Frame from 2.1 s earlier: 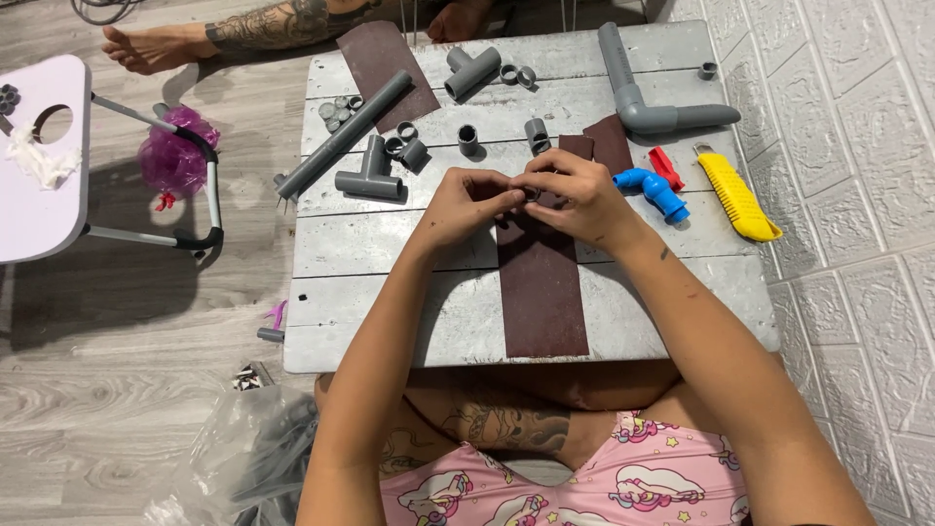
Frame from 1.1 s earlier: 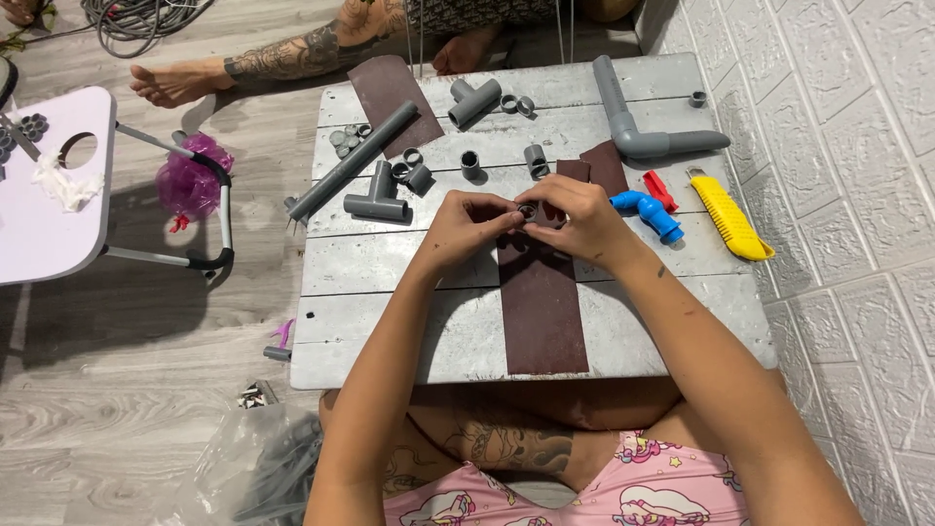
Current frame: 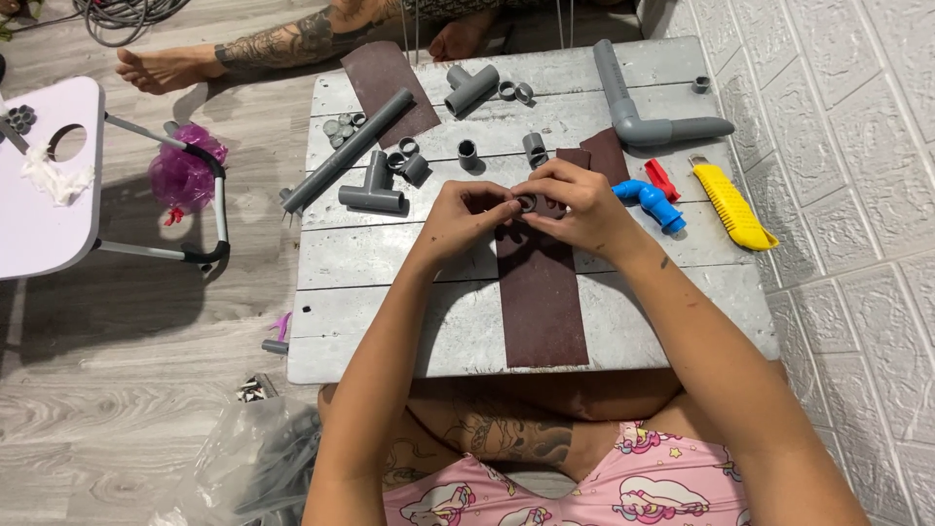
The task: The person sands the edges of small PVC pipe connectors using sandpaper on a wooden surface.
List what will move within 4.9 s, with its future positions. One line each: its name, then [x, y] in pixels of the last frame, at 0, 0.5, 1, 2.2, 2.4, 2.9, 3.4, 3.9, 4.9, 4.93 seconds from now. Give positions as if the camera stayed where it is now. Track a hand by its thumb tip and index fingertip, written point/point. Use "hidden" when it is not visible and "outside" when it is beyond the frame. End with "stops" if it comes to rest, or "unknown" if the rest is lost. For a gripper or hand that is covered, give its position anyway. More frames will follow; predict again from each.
small gray PVC ring: [524, 203] [524, 202] [522, 204] [464, 249] stops
left hand: [518, 208]/[519, 205] [517, 207]/[519, 200] [516, 207]/[515, 200] [456, 245]/[458, 233] [451, 268]/[452, 234] [461, 267]/[458, 244] [464, 265]/[459, 238] [463, 268]/[457, 243] [459, 259]/[456, 237] [459, 259]/[456, 237]
right hand: [524, 211]/[515, 193] [521, 212]/[513, 194] [518, 213]/[512, 194] [504, 230]/[501, 222] [504, 241]/[496, 232] [484, 239]/[457, 243] [480, 241]/[459, 240] [491, 251]/[466, 245] [482, 269]/[463, 244] [481, 270]/[462, 244]

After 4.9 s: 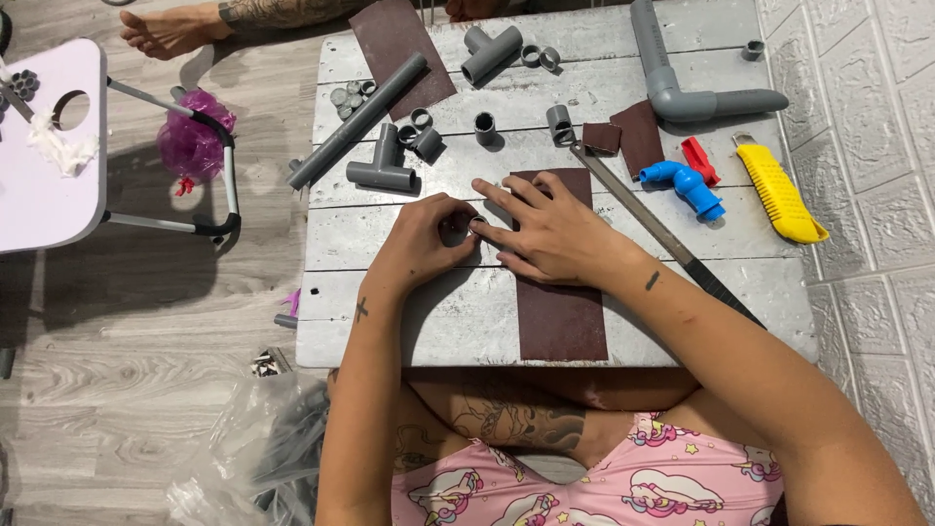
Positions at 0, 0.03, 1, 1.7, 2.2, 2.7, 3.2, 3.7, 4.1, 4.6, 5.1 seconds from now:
small gray PVC ring: [476, 226] [476, 227] [480, 225] [507, 181] [533, 157] [534, 146] [529, 155] [529, 166] [530, 160] [526, 160] [523, 173]
narrow gray PVC ring: hidden hidden hidden [514, 178] [536, 157] [537, 146] hidden hidden hidden [529, 160] [530, 170]
left hand: [473, 240]/[471, 216] [473, 240]/[471, 216] [476, 243]/[474, 218] [503, 200]/[507, 170] [526, 165]/[528, 147] [527, 152]/[525, 131] [533, 179]/[541, 144] [530, 178]/[539, 153] [537, 177]/[541, 158] [525, 170]/[540, 142] [535, 181]/[539, 148]
right hand: [497, 252]/[478, 224] [497, 252]/[477, 224] [499, 251]/[485, 229] [517, 194]/[510, 174] [536, 171]/[537, 152] [532, 165]/[534, 139] [532, 167]/[533, 135] [529, 178]/[524, 139] [533, 174]/[524, 132] [534, 167]/[527, 126] [547, 156]/[506, 125]

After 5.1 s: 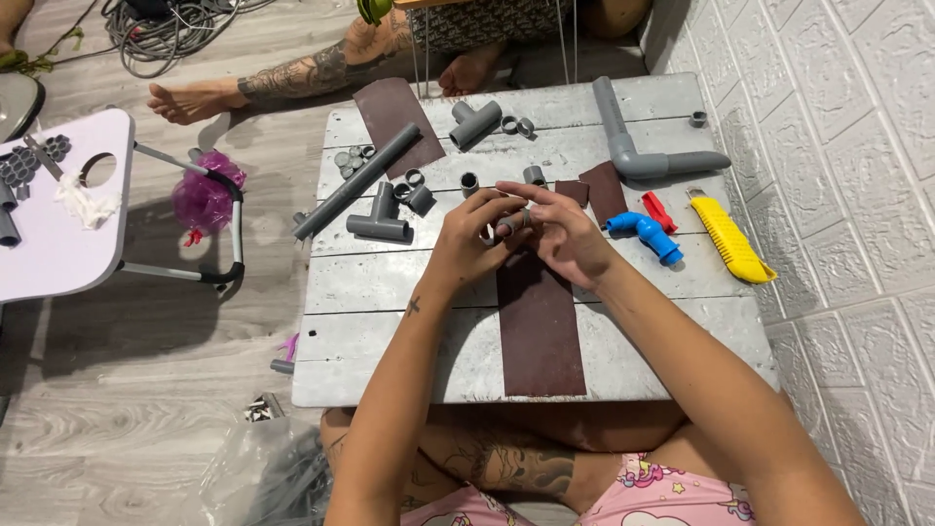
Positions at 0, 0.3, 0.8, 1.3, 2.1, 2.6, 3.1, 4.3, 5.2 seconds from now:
small gray PVC ring: [513, 222] [511, 223] [510, 220] [511, 210] [505, 195] [510, 202] stops
narrow gray PVC ring: [519, 219] [518, 221] [516, 218] [516, 210] [521, 195] [513, 202] [513, 201] [515, 207] [521, 204]
left hand: [524, 229]/[526, 201] [524, 230]/[525, 204] [516, 229]/[521, 204] [519, 219]/[520, 191] [510, 207]/[511, 180] [512, 214]/[516, 185] [510, 209]/[516, 184] [520, 221]/[519, 210] [500, 231]/[524, 204]
right hand: [533, 207]/[497, 181] [537, 208]/[495, 178] [543, 185]/[508, 182] [528, 203]/[513, 192] [516, 201]/[519, 181] [510, 207]/[513, 194] [520, 206]/[516, 188] [526, 204]/[514, 194] [540, 208]/[506, 180]

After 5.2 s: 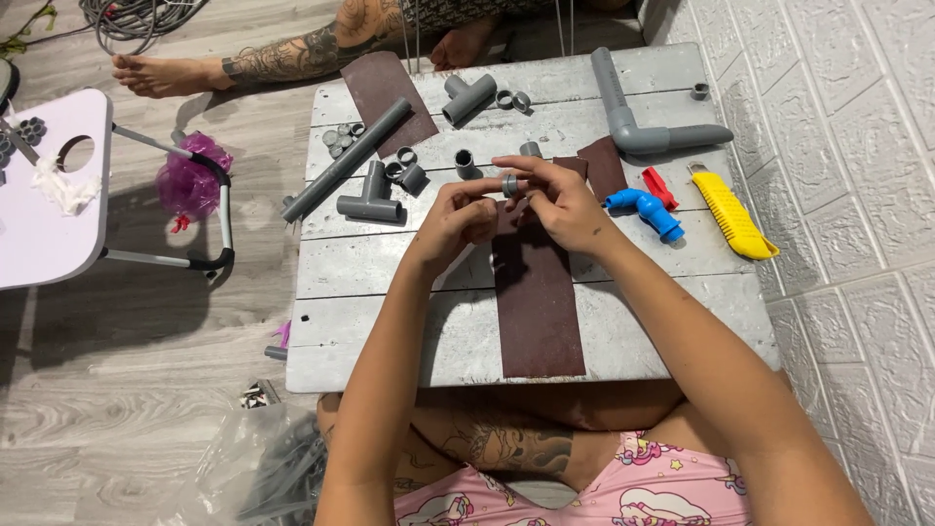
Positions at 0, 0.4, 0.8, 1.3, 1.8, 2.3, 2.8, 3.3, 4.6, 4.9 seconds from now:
small gray PVC ring: [508, 186] [512, 184] [501, 186] [491, 188] [498, 193] [496, 184] [510, 185] [505, 197] [490, 171] [490, 171]
small gray PVC ring: [406, 155] [406, 155] [406, 155] [406, 155] [406, 155] [406, 155] [406, 155] [406, 155] [402, 141] [292, 137]
left hand: [491, 213]/[516, 185] [485, 220]/[515, 182] [483, 220]/[514, 182] [486, 219]/[517, 191] [509, 198]/[512, 208] [510, 189]/[509, 183] [505, 194]/[504, 181] [500, 197]/[503, 192] [409, 149]/[406, 133] [306, 139]/[299, 122]
right hand: [532, 189]/[497, 160] [540, 195]/[515, 125] [537, 189]/[501, 174] [544, 184]/[523, 200] [509, 202]/[499, 180] [517, 198]/[502, 177] [521, 185]/[513, 166] [525, 180]/[513, 175] [505, 215]/[500, 211] [504, 219]/[499, 216]

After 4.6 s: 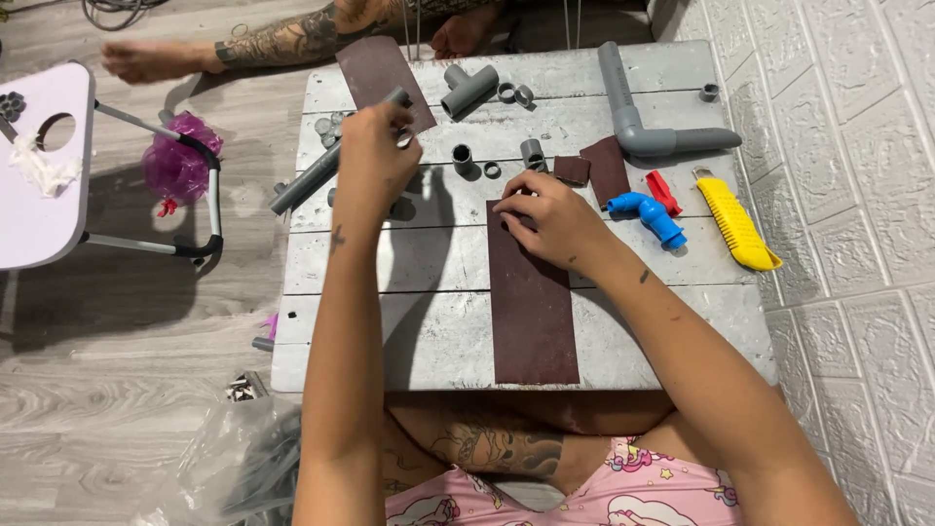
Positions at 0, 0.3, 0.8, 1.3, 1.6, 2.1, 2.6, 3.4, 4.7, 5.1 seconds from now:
long gray PVC pipe: [336, 155] [336, 155] [336, 155] [363, 160] [354, 166] stops
narrow gray PVC ring: hidden hidden hidden hidden hidden [523, 176] [509, 203] [480, 247] [474, 249] hidden
short gray PVC ring: [353, 125] [353, 125] [348, 120] [354, 131] [399, 143] [509, 175] [498, 207] [474, 249] stops
small gray PVC ring: [403, 137] [290, 130] hidden hidden hidden hidden hidden hidden hidden hidden
left hand: [410, 145]/[408, 128] [304, 132]/[297, 114] [350, 133]/[357, 107] [359, 142]/[358, 124] [375, 127]/[371, 92] [507, 194]/[529, 149] [502, 221]/[510, 191] [474, 263]/[471, 239] stops
right hand: [508, 217]/[503, 213] [507, 221]/[502, 217] [509, 222]/[504, 219] [512, 226]/[506, 222] [513, 226]/[504, 221] [524, 180]/[514, 162] [517, 208]/[503, 189] [501, 247]/[491, 241] [502, 254]/[480, 244] [499, 262]/[480, 253]

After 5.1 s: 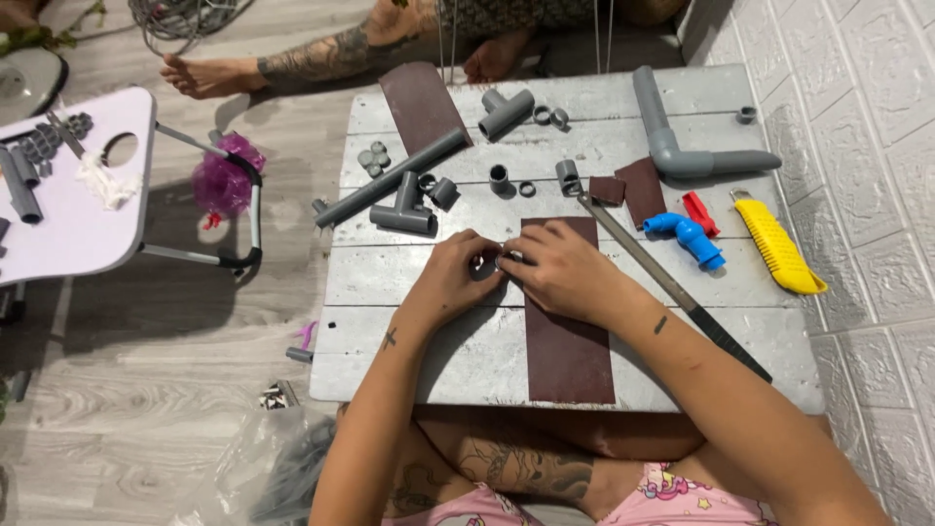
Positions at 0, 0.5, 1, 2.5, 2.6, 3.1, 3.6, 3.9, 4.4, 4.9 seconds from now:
left hand: [502, 275]/[498, 254] [502, 276]/[499, 255] [505, 276]/[502, 249] [541, 204]/[552, 186] [544, 204]/[556, 187] [539, 200]/[549, 188] [546, 198]/[555, 185] [551, 199]/[562, 184] stops
right hand: [524, 276]/[504, 266] [522, 278]/[508, 266] [510, 255]/[508, 225] [545, 200]/[540, 177] [541, 202]/[540, 176] [531, 203]/[536, 175] [538, 194]/[545, 166] [534, 198]/[540, 169] [540, 190]/[547, 158] [539, 204]/[538, 168]

